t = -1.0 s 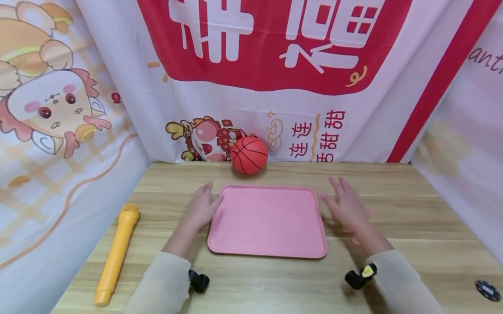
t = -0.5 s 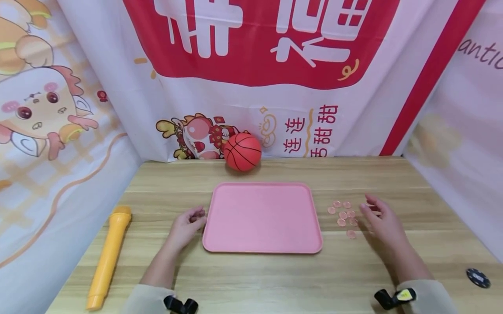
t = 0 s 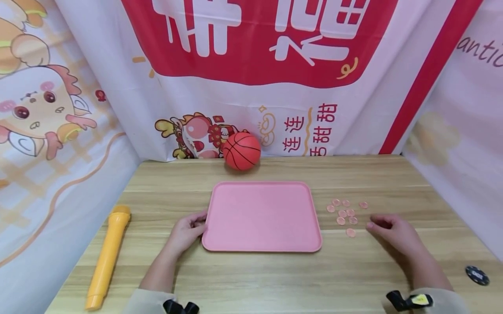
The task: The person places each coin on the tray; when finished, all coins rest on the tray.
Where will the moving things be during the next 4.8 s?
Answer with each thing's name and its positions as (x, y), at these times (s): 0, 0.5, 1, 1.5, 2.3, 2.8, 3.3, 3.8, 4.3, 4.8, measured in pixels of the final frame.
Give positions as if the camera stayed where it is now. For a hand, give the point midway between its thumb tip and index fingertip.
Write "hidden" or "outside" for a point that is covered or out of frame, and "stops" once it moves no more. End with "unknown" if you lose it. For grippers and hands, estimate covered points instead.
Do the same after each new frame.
small pink coin: (372, 225) (371, 225) (372, 221) (354, 205) (276, 188) (246, 191) (236, 196) stops
right hand: (363, 219) (363, 223) (362, 221) (345, 202) (271, 189) (241, 192) (231, 196) (230, 196) (240, 191) (272, 189)

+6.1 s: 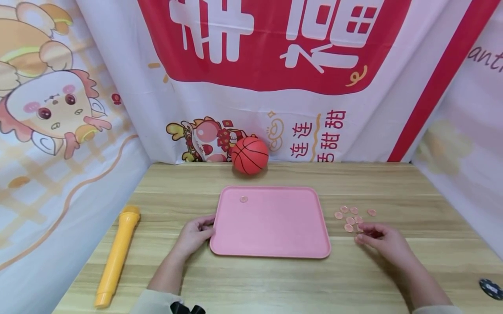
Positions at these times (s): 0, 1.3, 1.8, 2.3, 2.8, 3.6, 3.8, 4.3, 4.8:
small pink coin: (358, 240) (357, 238) (344, 223) (317, 207) (286, 194) (259, 198) (256, 199) stops
right hand: (351, 230) (348, 236) (337, 221) (312, 206) (282, 194) (254, 197) stops

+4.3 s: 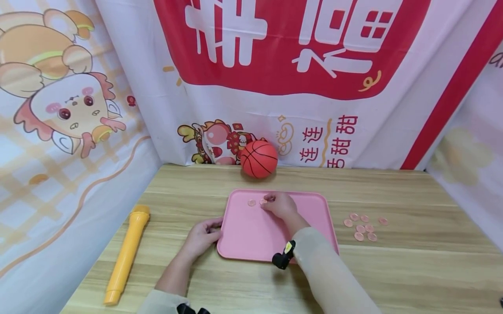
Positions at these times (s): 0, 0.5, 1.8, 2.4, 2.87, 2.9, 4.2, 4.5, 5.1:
small pink coin: (372, 236) (372, 236) hidden hidden (370, 236) (370, 236) (368, 227) (359, 220) (327, 205)
right hand: (258, 202) (260, 200) (343, 212) (363, 226) (363, 232) (363, 233) (358, 225) (350, 217) (321, 204)

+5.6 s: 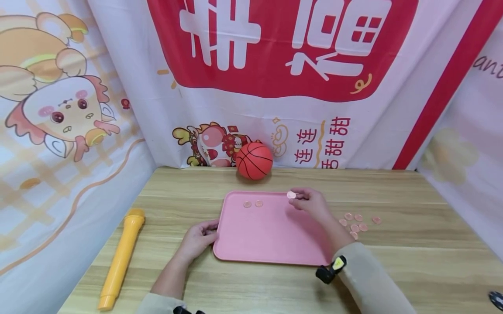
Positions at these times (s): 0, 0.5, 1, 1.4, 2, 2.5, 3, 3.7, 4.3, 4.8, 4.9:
small pink coin: (291, 194) (274, 200) (270, 203) stops
right hand: (287, 195) (269, 199) (265, 202) (264, 202) (267, 199) (290, 199) (323, 201) (362, 205) (370, 213) stops

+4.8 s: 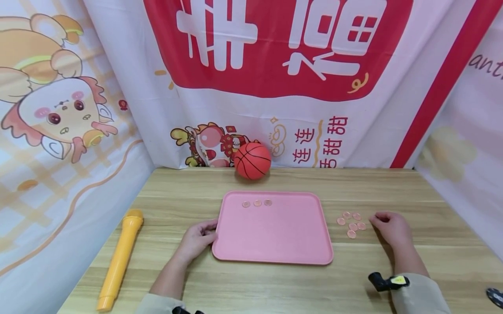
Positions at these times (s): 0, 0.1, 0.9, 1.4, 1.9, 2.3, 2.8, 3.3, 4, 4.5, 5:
small pink coin: (374, 217) (374, 217) (375, 215) (364, 205) (336, 198) (312, 197) (288, 199) (283, 202) (278, 203) stops
right hand: (369, 215) (369, 215) (370, 214) (358, 203) (331, 197) (308, 195) (284, 197) (279, 199) (274, 202) (274, 201) (290, 199)

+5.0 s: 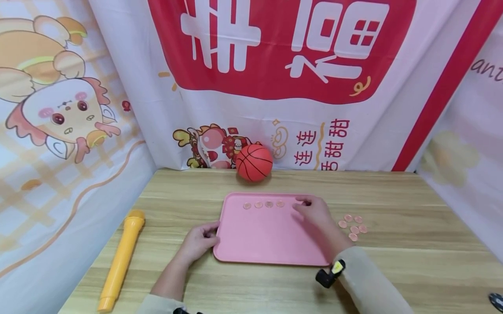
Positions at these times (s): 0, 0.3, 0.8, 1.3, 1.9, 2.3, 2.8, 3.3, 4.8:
small pink coin: (362, 229) (362, 229) (362, 229) (362, 229) (362, 229) (363, 229) (362, 228) (361, 229) (330, 207)
right hand: (291, 201) (320, 203) (356, 221) (359, 230) (356, 233) (356, 230) (356, 227) (356, 229) (325, 205)

